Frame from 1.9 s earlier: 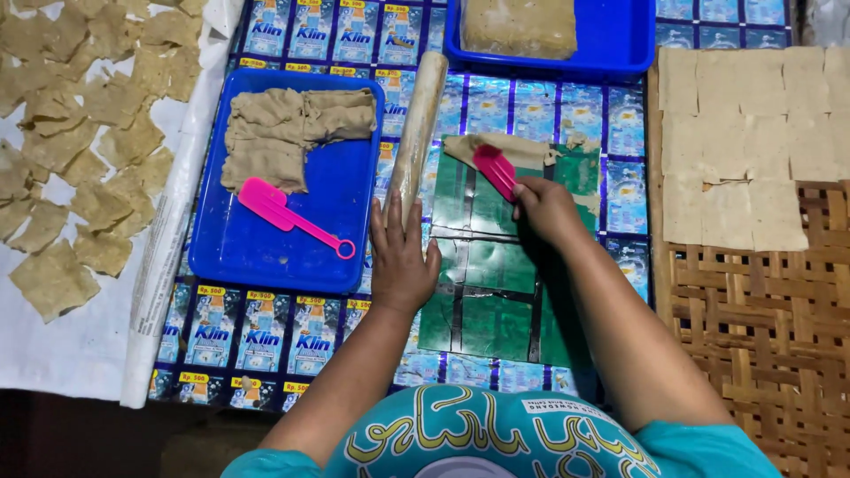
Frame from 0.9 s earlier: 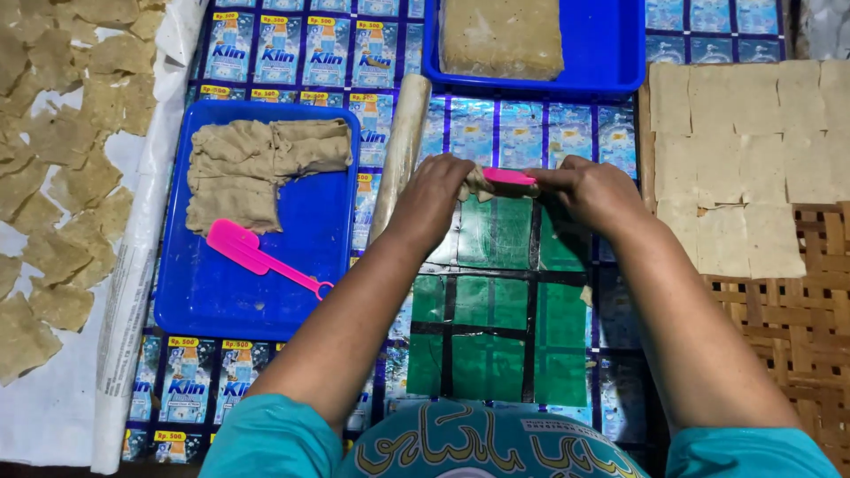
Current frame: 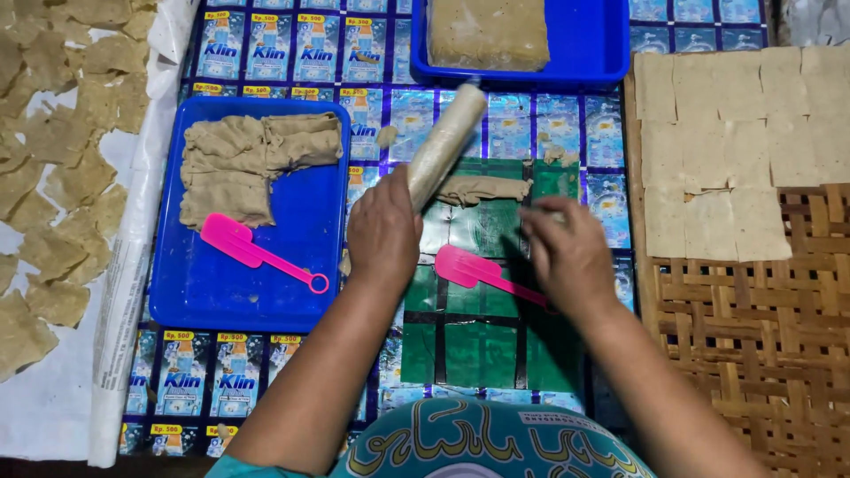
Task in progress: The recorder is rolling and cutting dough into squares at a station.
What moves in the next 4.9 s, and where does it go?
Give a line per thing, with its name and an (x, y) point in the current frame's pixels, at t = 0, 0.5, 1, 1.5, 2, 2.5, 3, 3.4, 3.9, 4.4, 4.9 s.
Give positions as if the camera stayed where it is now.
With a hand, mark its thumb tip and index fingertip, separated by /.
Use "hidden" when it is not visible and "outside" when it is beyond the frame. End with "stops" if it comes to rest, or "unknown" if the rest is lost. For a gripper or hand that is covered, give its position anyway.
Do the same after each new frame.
cream pipe rolling pin: (433, 159) (480, 185) (474, 175) (476, 181) (474, 202) (470, 161) (469, 145) (471, 188) (474, 227) (471, 157) (468, 162)
irregular piece of beige dough: (483, 190) (479, 199) (474, 193) (475, 164) (473, 173) (473, 189) (477, 183) (470, 165) (474, 179) (465, 183) (465, 149)
left hand: (412, 219)/(400, 166) (460, 147)/(442, 149) (437, 116)/(424, 135) (426, 125)/(423, 121) (433, 166)/(429, 138) (426, 101)/(413, 72) (426, 78)/(404, 47) (429, 164)/(418, 133) (430, 240)/(420, 202) (433, 112)/(415, 76) (428, 130)/(418, 88)
right hand: (528, 228)/(520, 216) (521, 155)/(531, 163) (524, 139)/(527, 154) (522, 148)/(530, 161) (520, 180)/(531, 142) (521, 130)/(528, 87) (520, 100)/(530, 64) (511, 175)/(524, 138) (506, 252)/(532, 206) (509, 124)/(525, 93) (499, 158)/(518, 107)

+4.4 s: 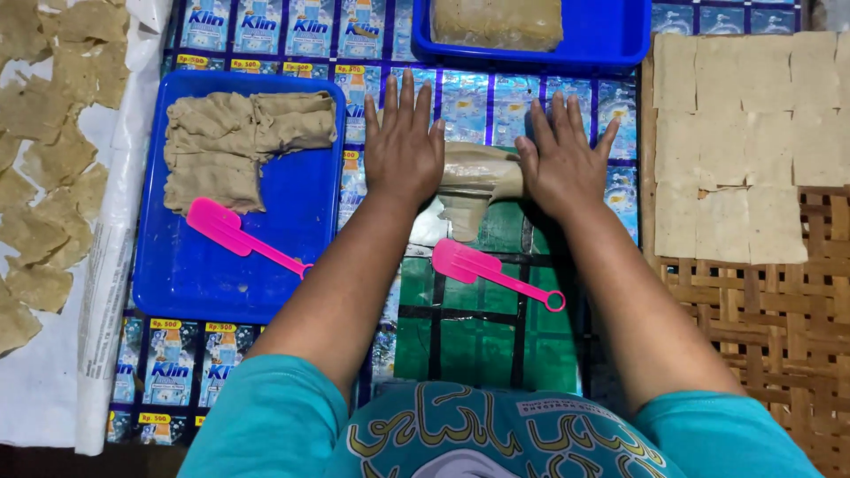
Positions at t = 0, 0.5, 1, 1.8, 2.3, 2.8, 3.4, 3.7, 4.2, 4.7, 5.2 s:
pink plastic spatula: (494, 272) (494, 272) (494, 272) (494, 272) (494, 272) (473, 295) (534, 293) (532, 286) (535, 252) (541, 209) (474, 283)
cream pipe rolling pin: (479, 177) (476, 188) (486, 241) (483, 216) (486, 223) (423, 196) (389, 209) stops
irregular piece of beige dough: (471, 198) (472, 163) (484, 196) (483, 186) (485, 187) (482, 224) stops
left hand: (440, 124)/(421, 83) (434, 144)/(425, 98) (425, 249)/(428, 214) (449, 191)/(439, 157) (458, 217)/(445, 177) (415, 277)/(378, 242) (394, 283)/(388, 256) stops
right hand: (521, 139)/(538, 104) (508, 175)/(531, 121) (521, 274)/(513, 231) (518, 197)/(539, 164) (515, 216)/(537, 171) (492, 325)/(485, 308) (527, 319)/(540, 320) (525, 314)/(536, 314) (529, 276)/(542, 275) (534, 228)/(547, 226) (463, 312)/(475, 304)

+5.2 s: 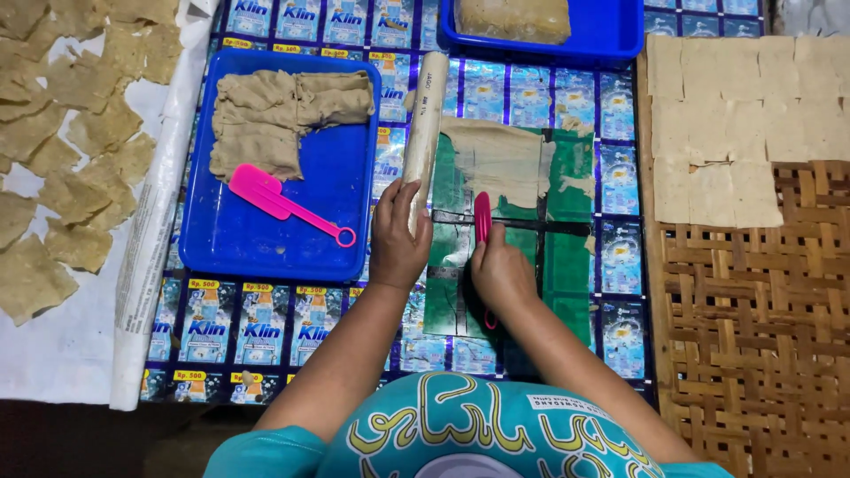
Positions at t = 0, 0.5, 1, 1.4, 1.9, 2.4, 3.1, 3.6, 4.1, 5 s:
pink plastic spatula: (483, 236) (483, 211) (481, 172) (552, 165) (590, 154) (567, 151) (542, 148) (587, 191) (551, 191) (568, 229)
right hand: (481, 247)/(491, 243) (481, 222)/(490, 219) (478, 180)/(489, 176) (552, 184)/(553, 170) (587, 160)/(588, 159) (560, 156)/(562, 156) (537, 158)/(537, 149) (585, 198)/(585, 197) (548, 204)/(545, 195) (562, 230)/(571, 244)

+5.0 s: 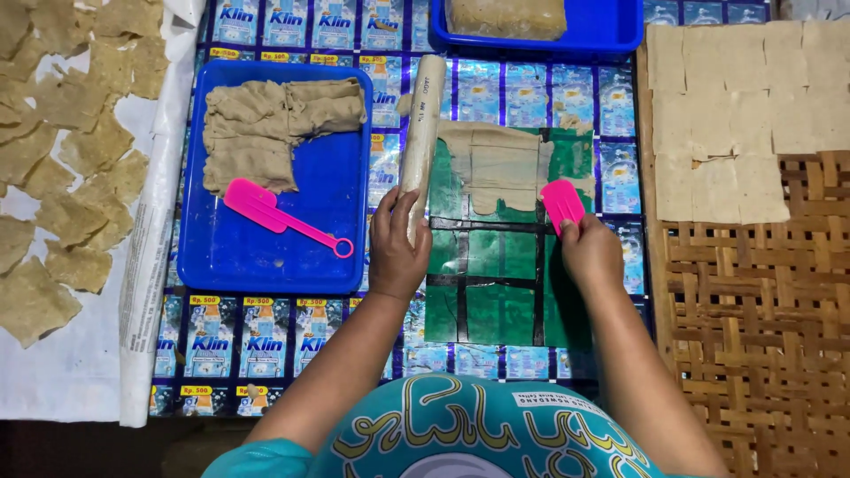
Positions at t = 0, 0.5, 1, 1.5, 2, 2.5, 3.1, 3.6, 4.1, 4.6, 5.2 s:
pink plastic spatula: (571, 223) (503, 237) (522, 236) (574, 212) (581, 168) (588, 195) (568, 192) (586, 179) (578, 206) stops
thin square of dough: (505, 169) (505, 169) (505, 169) (505, 169) (505, 169) (505, 169) (511, 166) (508, 158) (471, 139) (515, 181) (613, 254)
small dough trimming: (502, 200) (478, 205) (469, 192) stops
left hand: (423, 221)/(419, 193) (424, 223)/(420, 195) (424, 224)/(418, 195) (422, 223)/(417, 194) (423, 223)/(419, 194) (421, 224)/(425, 202) (521, 215)/(506, 163) (497, 168)/(508, 153) (462, 131)/(461, 119) (484, 172)/(496, 171) (581, 316)/(609, 314)
right hand: (565, 225)/(575, 239) (518, 257)/(506, 233) (530, 258)/(520, 219) (572, 225)/(561, 201) (588, 170)/(581, 162) (601, 221)/(592, 193) (558, 196)/(553, 193) (587, 184)/(590, 193) (528, 182)/(512, 170) (544, 169)/(543, 165) (654, 232)/(644, 235)

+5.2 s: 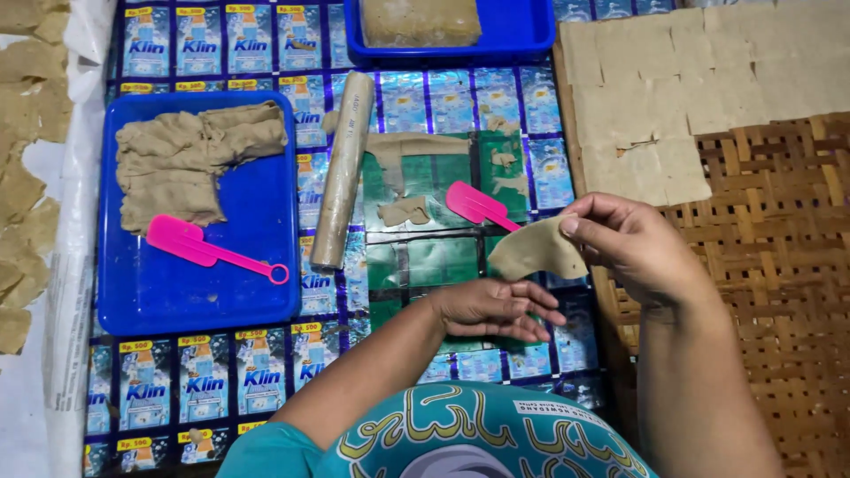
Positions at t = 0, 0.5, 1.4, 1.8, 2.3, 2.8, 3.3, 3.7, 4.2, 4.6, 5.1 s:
pink plastic spatula: (499, 216) (499, 216) (499, 216) (499, 216) (499, 216) (467, 195) (404, 184) (424, 182) (388, 146) (384, 166) (451, 183)
cream pipe rolling pin: (343, 170) (343, 170) (343, 170) (343, 170) (343, 170) (343, 170) (298, 137) (289, 132) (285, 122) (275, 118) (284, 85)
irregular piece of beige dough: (412, 145) (412, 145) (412, 145) (412, 145) (412, 145) (412, 145) (412, 145) (382, 133) (389, 132) (386, 135) (395, 128)
thin square of dough: (539, 250) (712, 175) (714, 142) (717, 146) (697, 151) stops
small dough trimming: (402, 211) (402, 211) (402, 211) (402, 211) (402, 211) (402, 211) (357, 178) hidden hidden hidden hidden
left hand: (524, 310)/(550, 305) (511, 284)/(517, 277) (520, 286)/(528, 282) (520, 285)/(528, 281) (510, 282)/(515, 276) (336, 218)/(336, 200) (320, 212)/(324, 192) (323, 218)/(327, 193) (324, 221)/(327, 192) (323, 224)/(321, 195) (344, 146)/(351, 132)
right hand: (572, 226)/(565, 229) (745, 172)/(732, 167) (731, 163)/(747, 158) (738, 169)/(747, 167) (653, 185)/(651, 169) (482, 208)/(467, 198) (420, 192)/(409, 194) (435, 202)/(430, 187) (398, 177)/(403, 147) (412, 191)/(391, 158) (461, 208)/(456, 180)

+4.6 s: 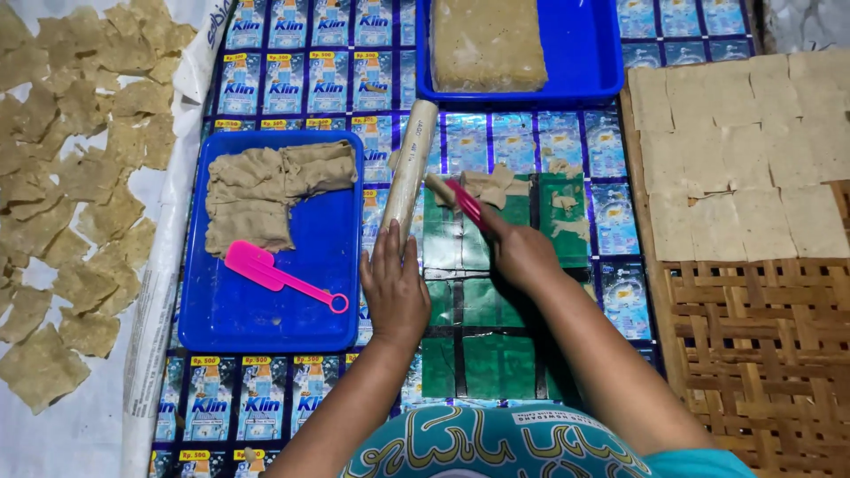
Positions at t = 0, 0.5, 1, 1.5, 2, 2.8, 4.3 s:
pink plastic spatula: (478, 216) (546, 236) (601, 215) (599, 197) (603, 204) (616, 223) (616, 223)
cream pipe rolling pin: (405, 185) (424, 162) (424, 162) (423, 162) (509, 169) (497, 171) (536, 147)
irregular piece of beige dough: (483, 187) (490, 181) (520, 189) (497, 178) (498, 195) (500, 184) (504, 191)
left hand: (411, 266)/(413, 239) (438, 193)/(446, 180) (521, 179)/(522, 170) (407, 223)/(385, 178) (493, 190)/(489, 139) (475, 164)/(473, 141) (460, 191)/(476, 173)
right hand: (499, 239)/(479, 205) (548, 259)/(543, 230) (596, 249)/(597, 219) (563, 207)/(585, 209) (532, 152)/(548, 160) (528, 149)/(533, 108) (572, 198)/(586, 153)

